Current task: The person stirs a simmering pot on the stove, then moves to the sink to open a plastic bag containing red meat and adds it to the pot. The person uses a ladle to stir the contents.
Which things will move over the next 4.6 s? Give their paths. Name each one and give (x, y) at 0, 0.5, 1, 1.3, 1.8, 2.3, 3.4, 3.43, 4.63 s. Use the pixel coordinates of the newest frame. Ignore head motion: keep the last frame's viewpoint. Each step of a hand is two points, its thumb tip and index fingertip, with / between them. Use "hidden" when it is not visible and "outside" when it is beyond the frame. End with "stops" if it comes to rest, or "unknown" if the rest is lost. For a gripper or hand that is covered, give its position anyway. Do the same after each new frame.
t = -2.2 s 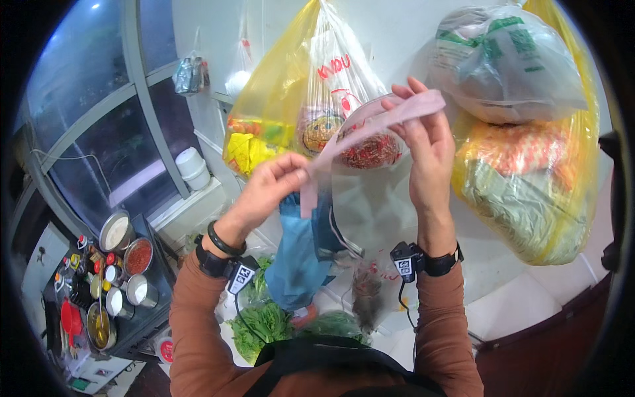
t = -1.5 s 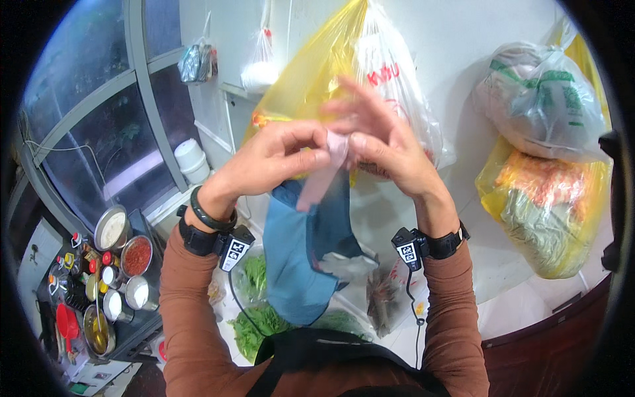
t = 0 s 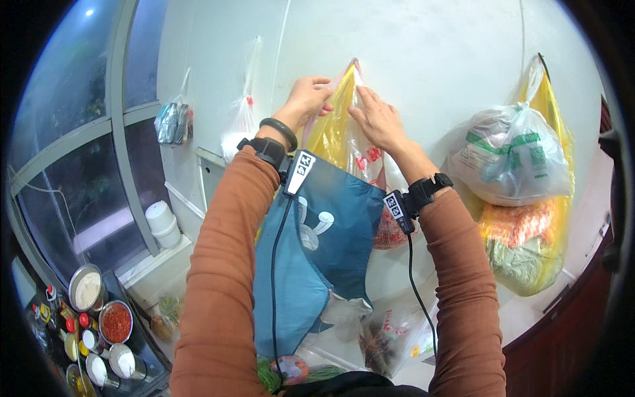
blue apron with pink strap: (316, 243) (331, 222) (306, 240) hidden hidden hidden hidden hidden hidden
left hand: (332, 91)/(328, 80) (347, 62)/(352, 55) (316, 105)/(320, 97) (238, 307)/(234, 293) outside unknown
right hand: (351, 110)/(360, 87) (358, 86)/(366, 70) (368, 111)/(379, 98) (377, 165)/(382, 137) outside unknown

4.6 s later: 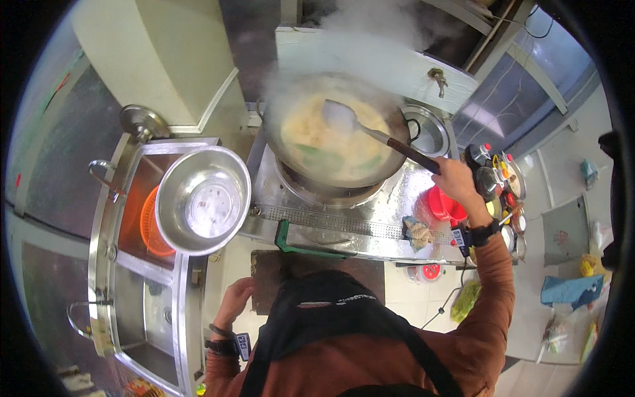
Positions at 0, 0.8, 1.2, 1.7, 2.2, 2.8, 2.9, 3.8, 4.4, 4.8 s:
metal spatula with wooden handle: (382, 137) (385, 152) (360, 148) (383, 151) (372, 158) (416, 134) (422, 145) (367, 161) (388, 152) (373, 200)
left hand: (253, 289)/(253, 281) (241, 282)/(244, 275) (247, 284)/(250, 278) (253, 274)/(256, 265) (258, 273)/(263, 264) (253, 284)/(255, 276) (256, 282)/(258, 273) (254, 280)/(255, 272) (268, 279)/(271, 274) (290, 279)/(295, 274)
right hand: (436, 176)/(437, 167) (421, 180)/(425, 179) (404, 183)/(403, 182) (450, 208)/(448, 189) (437, 204)/(432, 187) (464, 185)/(466, 167) (467, 190)/(469, 173) (421, 199)/(419, 202) (435, 200)/(429, 185) (370, 272)/(388, 253)

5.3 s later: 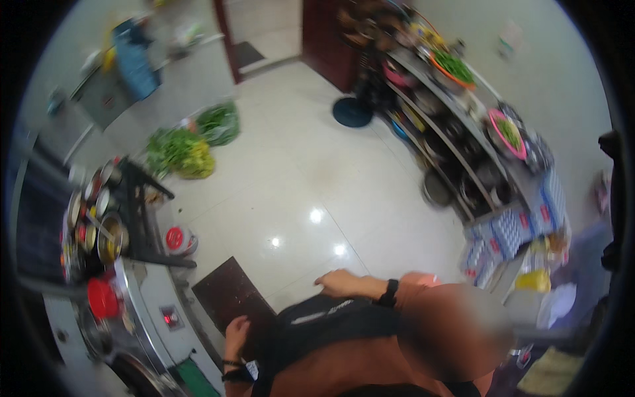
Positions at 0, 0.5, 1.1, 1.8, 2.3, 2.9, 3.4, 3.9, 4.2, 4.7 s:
left hand: (248, 323)/(247, 318) (310, 180)/(309, 178) (432, 56)/(434, 56) (433, 38)/(431, 37) (431, 42)/(426, 38) (435, 42)/(432, 37) (461, 47)/(461, 46) (452, 48)/(452, 48) (456, 29)/(453, 29) (470, 33)/(462, 31)
right hand: (321, 293)/(314, 285) (399, 230)/(397, 232) (440, 162)/(436, 164) (461, 99)/(459, 101) (462, 106)/(461, 109) (463, 107)/(461, 110) (463, 101)/(460, 105) (457, 113)/(455, 116) (446, 114)/(446, 117) (436, 122)/(435, 123)

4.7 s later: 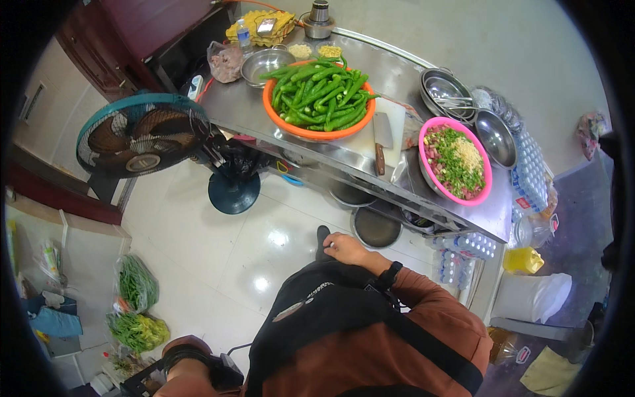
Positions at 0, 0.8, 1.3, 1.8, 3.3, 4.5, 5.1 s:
right hand: (327, 250)/(328, 245) (371, 270)/(370, 266) (404, 263)/(411, 265) (350, 263)/(357, 253) outside unknown

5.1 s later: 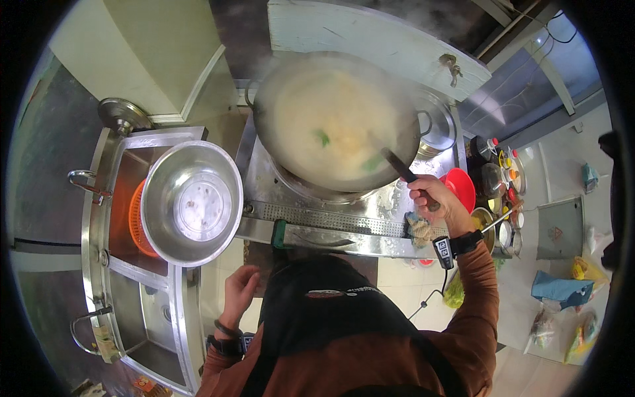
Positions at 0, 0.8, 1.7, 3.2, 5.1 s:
metal spatula with wooden handle: (386, 154) (363, 172) (422, 152) (359, 167) (406, 165)
left hand: (257, 275)/(259, 270) (255, 255)/(258, 249) (259, 264)/(260, 258) (256, 268)/(259, 262) (272, 266)/(273, 258)
right hand: (412, 185)/(411, 185) (402, 242)/(393, 230) (433, 216)/(432, 201) (392, 229)/(381, 219) (418, 243)/(423, 221)

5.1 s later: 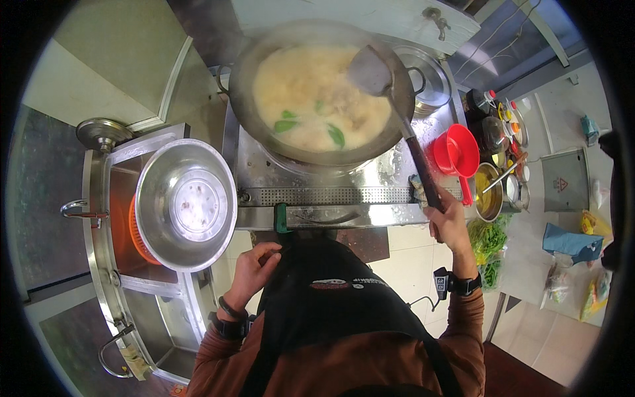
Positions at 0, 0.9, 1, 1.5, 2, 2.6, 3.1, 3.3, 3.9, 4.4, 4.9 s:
metal spatula with wooden handle: (405, 129) (375, 118) (365, 118) (353, 124) (387, 131) (403, 133) (344, 141) (341, 132) (370, 133) (380, 139) (380, 143)
left hand: (278, 256)/(277, 247) (266, 249)/(264, 242) (266, 249)/(264, 241) (266, 251)/(265, 243) (274, 252)/(273, 243) (272, 254)/(273, 246) (272, 254)/(272, 245) (269, 255)/(269, 245) (276, 251)/(275, 241) stops
right hand: (428, 211)/(430, 186) (412, 155)/(409, 157) (406, 154)/(399, 153) (406, 178)/(389, 170) (423, 203)/(416, 184) (431, 184)/(427, 174) (395, 177)/(379, 176) (388, 176)/(372, 172) (408, 193)/(398, 182) (418, 211)/(409, 192) (419, 219)/(412, 197)

